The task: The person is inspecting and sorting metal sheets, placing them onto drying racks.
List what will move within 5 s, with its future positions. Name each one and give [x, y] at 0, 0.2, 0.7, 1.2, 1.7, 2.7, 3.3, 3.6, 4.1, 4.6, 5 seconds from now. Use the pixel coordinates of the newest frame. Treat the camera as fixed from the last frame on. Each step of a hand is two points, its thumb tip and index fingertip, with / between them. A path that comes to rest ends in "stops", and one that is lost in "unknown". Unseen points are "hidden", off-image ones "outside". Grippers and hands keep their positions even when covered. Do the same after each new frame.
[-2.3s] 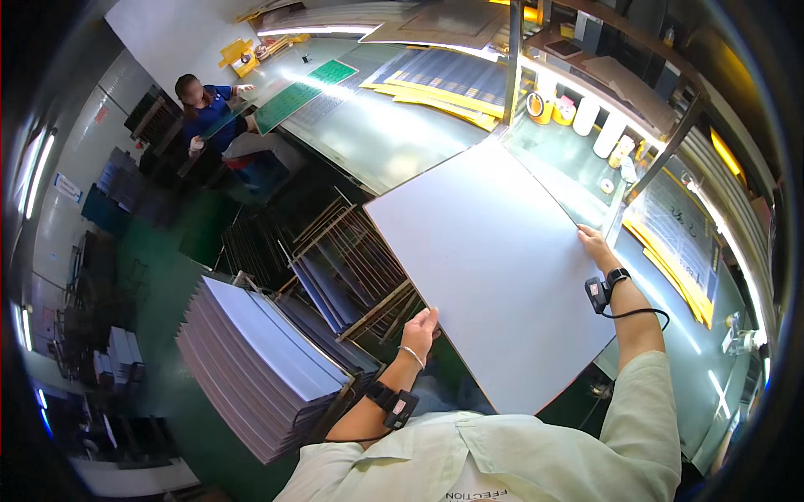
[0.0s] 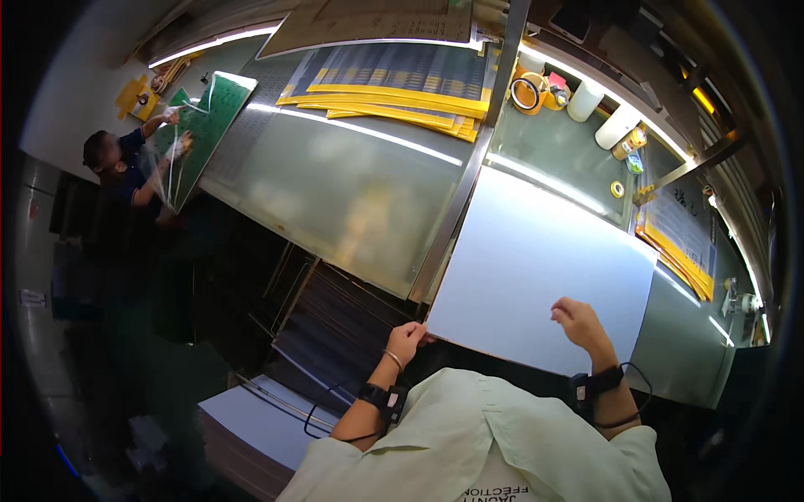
large white copper-edged sheet: [543, 270] [538, 262] [505, 317] stops
large white copper-edged sheet: [371, 23] [371, 23] outside [333, 57] [340, 176] [263, 165] [325, 267] [320, 248] [322, 256] [318, 233] [324, 230]
clear film with scattered printed markings: [371, 23] [371, 23] outside [336, 64] [350, 180] [263, 165] [325, 267] [320, 248] [322, 256] [318, 233] [318, 233]
small orange-edged printed panel: [383, 13] [383, 13] outside [358, 22] [326, 164] [326, 253] hidden hidden hidden hidden hidden
left hand: [424, 325]/[429, 332] [423, 320]/[427, 328] [395, 318]/[400, 324] [235, 214]/[275, 202] [302, 222]/[317, 219] [318, 292]/[321, 295] [308, 314]/[336, 285] [330, 298]/[343, 287] [329, 314]/[332, 310] [335, 287]/[341, 281] [331, 292]/[345, 284]
right hand: [560, 308]/[560, 308] [542, 276]/[541, 278] [459, 28]/[448, 34] [515, 132]/[503, 119] [534, 203]/[516, 188] outside [494, 175]/[480, 173] [474, 178]/[467, 177] [477, 184]/[466, 180] [397, 304]/[393, 275] [393, 322]/[393, 313]

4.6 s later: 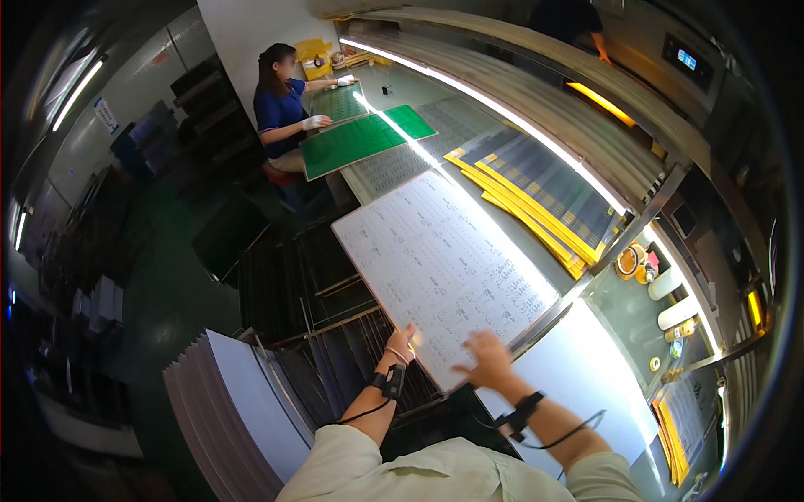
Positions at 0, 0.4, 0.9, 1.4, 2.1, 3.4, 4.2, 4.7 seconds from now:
large white copper-edged sheet: [442, 274] [449, 277] [437, 279] [447, 290] [453, 281] [466, 300] [469, 281] [465, 282]
clear film with scattered printed markings: [442, 274] [450, 276] [487, 237] [480, 230] [459, 225] [486, 236] [510, 205] [475, 263]
left hand: [416, 322]/[422, 322] [413, 324]/[426, 325] [406, 320]/[410, 326] [422, 322]/[418, 333] [410, 283]/[400, 296] [377, 253]/[378, 263] [410, 285]/[404, 293] [403, 274]/[422, 281]
right hand: [470, 364]/[482, 341] [451, 377]/[455, 370] [511, 250]/[504, 245] [527, 246]/[520, 243] [566, 296]/[550, 293] [602, 274]/[596, 267] [628, 285]/[618, 270] [496, 336]/[483, 327]

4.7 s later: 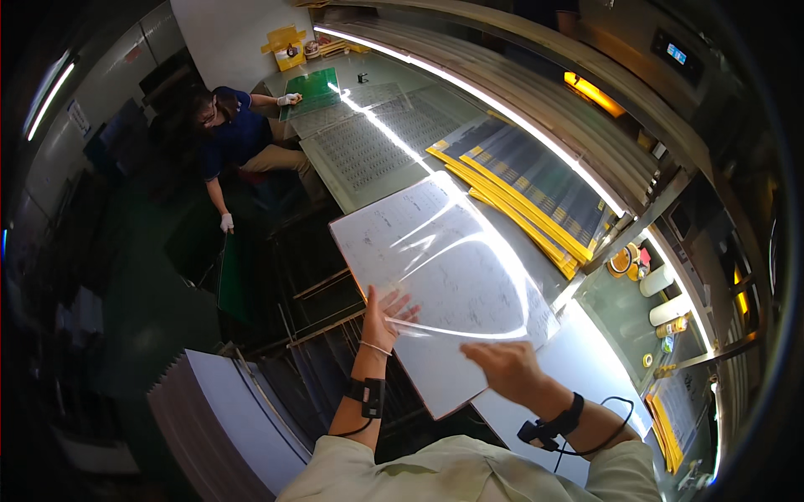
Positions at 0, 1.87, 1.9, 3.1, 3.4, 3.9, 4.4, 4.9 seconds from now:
clear film with scattered printed markings: [452, 276] [549, 402] [548, 404] [558, 433] [558, 434] [559, 433] [551, 429] [552, 425]
left hand: [374, 290]/[395, 294] [433, 382]/[435, 384] [433, 383]/[435, 386] [442, 415]/[441, 417] [436, 410]/[433, 407] [439, 407]/[436, 403] [454, 412]/[452, 411] [452, 412]/[444, 415]
right hand: [483, 359]/[469, 351] [567, 497]/outside outside outside outside stops

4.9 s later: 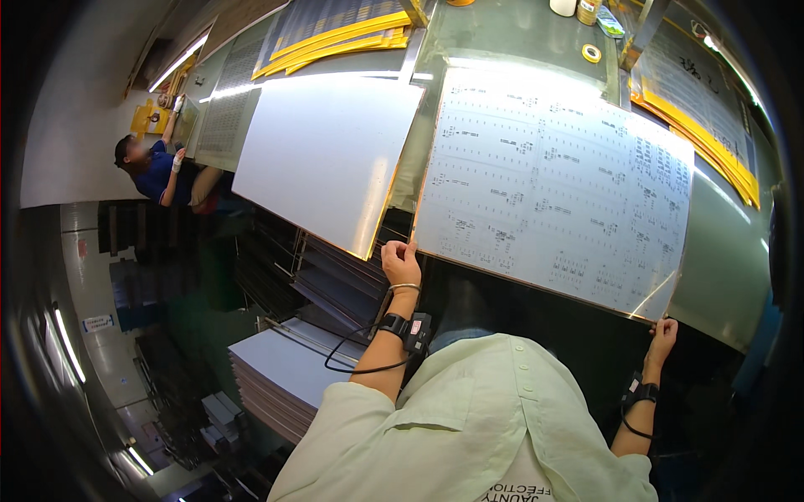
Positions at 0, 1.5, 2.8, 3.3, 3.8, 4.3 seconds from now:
large white copper-edged sheet: [553, 195] [553, 195] [587, 172] [525, 200] stops
large white copper-edged sheet: [324, 157] [324, 157] [313, 159] [321, 178] [261, 162] [296, 179]
clear film with dense printed grid: hidden hidden hidden hidden [248, 171] [278, 187]
left hand: [412, 242]/[406, 249] [481, 106]/[466, 81] [330, 232]/[335, 231] [331, 263]/[337, 256] [315, 278]/[331, 259] [282, 231]/[297, 205]
right hand: [662, 320]/[662, 323] [680, 199]/[692, 184] [693, 144]/[698, 134] [518, 131]/[508, 137] [286, 119]/[283, 84] [363, 242]/[333, 246]

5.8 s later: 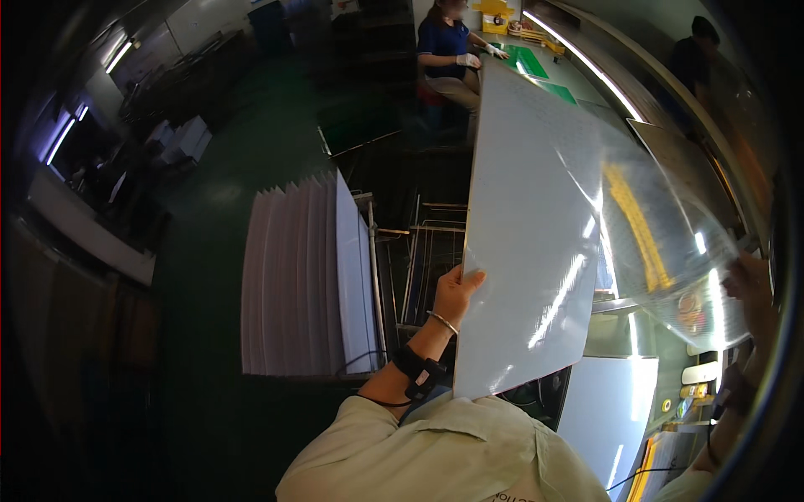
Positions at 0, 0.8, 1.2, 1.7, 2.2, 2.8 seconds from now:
large white copper-edged sheet: [528, 238] [456, 240] [473, 250] [498, 217] [483, 213] [501, 209]
clear film with dense printed grid: [622, 220] [582, 219] [558, 250] [498, 217] [483, 213] [501, 209]
left hand: [483, 275]/[483, 269] [396, 306]/[397, 293] [413, 304]/[414, 288] [401, 316]/[399, 298] [399, 317]/[399, 301] [394, 321]/[396, 302]
right hand: [736, 278]/[734, 271] [687, 301]/[684, 308] [626, 370]/[625, 370] [596, 127]/[601, 118] [593, 110]/[600, 121] [621, 70]/[622, 85]

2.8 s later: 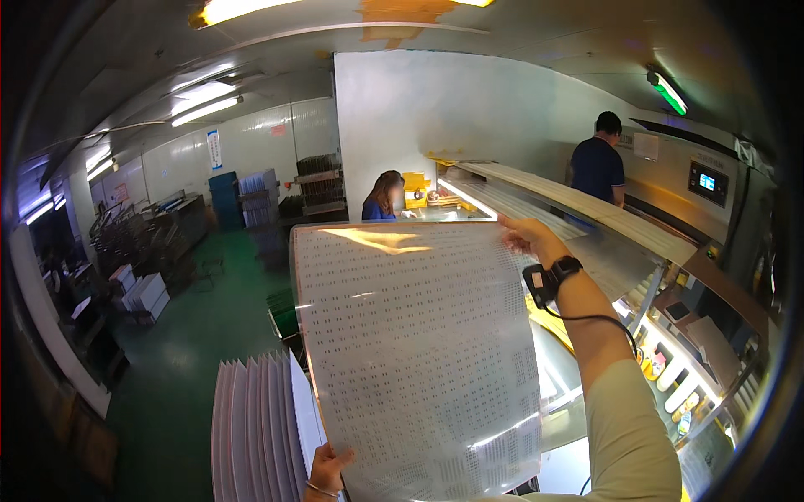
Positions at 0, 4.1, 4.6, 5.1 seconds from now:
large white copper-edged sheet: [421, 358] [313, 444] [328, 409] hidden
left hand: [353, 453]/[353, 439] [306, 449]/[285, 432] [577, 345]/[532, 240] [640, 371]/[635, 376]

